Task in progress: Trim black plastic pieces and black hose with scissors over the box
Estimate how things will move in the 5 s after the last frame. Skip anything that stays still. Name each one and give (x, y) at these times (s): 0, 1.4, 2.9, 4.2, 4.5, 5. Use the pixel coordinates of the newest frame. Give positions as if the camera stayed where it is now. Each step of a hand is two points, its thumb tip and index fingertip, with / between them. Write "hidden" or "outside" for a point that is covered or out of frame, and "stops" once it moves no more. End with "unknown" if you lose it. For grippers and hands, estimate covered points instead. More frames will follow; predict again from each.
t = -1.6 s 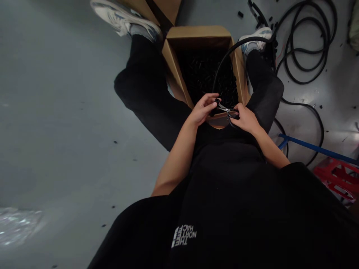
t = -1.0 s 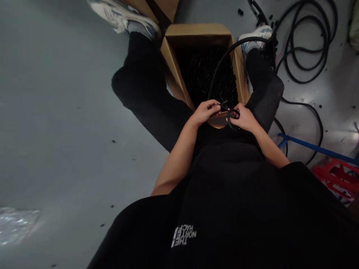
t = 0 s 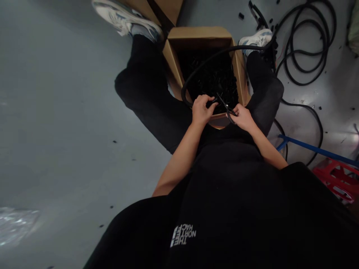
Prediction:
black-handled scissors: (228, 108) (228, 114) (224, 112) stops
long black hose: (210, 58) (243, 47) (234, 56) (245, 50) (246, 50) (239, 53)
left hand: (218, 105)/(215, 103) (222, 108)/(216, 105) (218, 108)/(213, 107) (213, 102)/(209, 99) (217, 111)/(211, 110) (218, 108)/(211, 108)

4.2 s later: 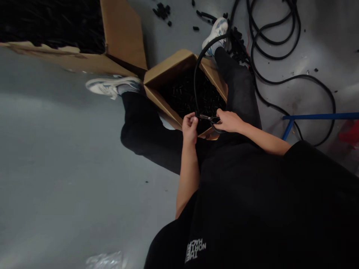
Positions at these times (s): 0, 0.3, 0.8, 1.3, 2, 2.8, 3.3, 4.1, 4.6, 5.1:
long black hose: (201, 55) (201, 56) (198, 61) (193, 66) (197, 57) (196, 60) (196, 59) (190, 67) (192, 62) (191, 65)
left hand: (197, 117)/(195, 115) (204, 123)/(201, 124) (204, 119)/(200, 122) (206, 119)/(200, 121) (196, 118)/(196, 116) (201, 119)/(201, 120) (203, 120)/(203, 120) (208, 119)/(203, 120) (196, 117)/(198, 114) (199, 116)/(198, 114)

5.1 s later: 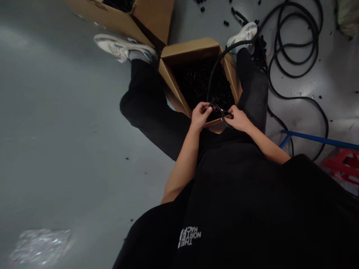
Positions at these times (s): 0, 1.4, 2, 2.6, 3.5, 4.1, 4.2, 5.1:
long black hose: (219, 59) (214, 58) (219, 55) (220, 59) (219, 64) (212, 65) (210, 64) (218, 57)
left hand: (211, 108)/(209, 105) (213, 108)/(208, 108) (210, 108)/(208, 104) (213, 110)/(210, 111) (216, 112)/(214, 114) (217, 111)/(214, 111) (217, 113)/(214, 112) (207, 106)/(206, 106)

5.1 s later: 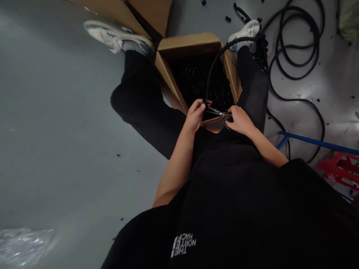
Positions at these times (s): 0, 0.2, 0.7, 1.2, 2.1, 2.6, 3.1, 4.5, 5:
black-handled scissors: (223, 114) (223, 113) (223, 113) (223, 116) (223, 113) (221, 116) (219, 115) (219, 109) (218, 109)
long black hose: (219, 54) (219, 54) (221, 53) (222, 54) (222, 62) (228, 56) (225, 57) (210, 54) (210, 54)
left hand: (205, 105)/(205, 104) (209, 107)/(207, 105) (209, 107)/(208, 104) (215, 111)/(212, 111) (204, 105)/(199, 103) (210, 109)/(208, 106) (200, 104)/(202, 101) unknown
right hand: (226, 120)/(227, 114) (225, 119)/(227, 113) (226, 119)/(227, 112) (222, 122)/(228, 116) (222, 118)/(226, 114) (224, 121)/(226, 115) (221, 122)/(223, 116) (217, 112)/(222, 109) (214, 112)/(221, 109)

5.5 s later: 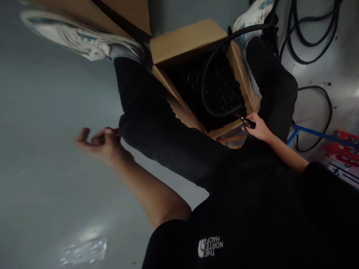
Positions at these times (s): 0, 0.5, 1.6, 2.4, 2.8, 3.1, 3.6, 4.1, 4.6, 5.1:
black-handled scissors: (246, 121) (276, 126) (266, 139) (272, 161) (266, 159) (253, 137) (238, 131) (237, 130) (241, 126) (241, 130)
long black hose: (216, 51) (216, 51) (246, 68) (260, 78) (255, 82) (245, 73) (231, 67) (225, 69) (237, 57) (233, 62)
right hand: (241, 129)/(247, 120) (271, 135)/(275, 122) (265, 149)/(269, 137) (273, 167)/(272, 152) (271, 168)/(273, 151) (253, 148)/(257, 134) (238, 135)/(242, 129) (236, 135)/(241, 127) (243, 133)/(245, 126) (244, 136)/(244, 128)

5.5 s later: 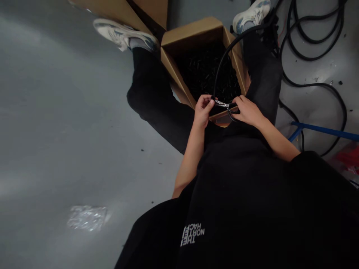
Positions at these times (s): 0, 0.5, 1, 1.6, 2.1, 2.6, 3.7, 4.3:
black-handled scissors: (227, 106) (227, 107) (228, 107) (229, 108) (234, 128) (229, 115) (230, 108) (228, 108)
long black hose: (227, 51) (227, 51) (228, 50) (232, 46) (256, 54) (245, 57) (231, 43) (227, 47)
left hand: (213, 100)/(211, 99) (212, 99)/(211, 97) (210, 99)/(212, 96) (210, 100)/(209, 98) (221, 133)/(215, 130) (213, 111)/(207, 110) (200, 96)/(204, 95) (210, 99)/(210, 97)
right hand: (232, 114)/(231, 105) (232, 115)/(231, 105) (232, 116)/(232, 106) (231, 118)/(234, 110) (236, 132)/(240, 118) (231, 126)/(234, 114) (232, 117)/(233, 110) (229, 117)/(232, 109)

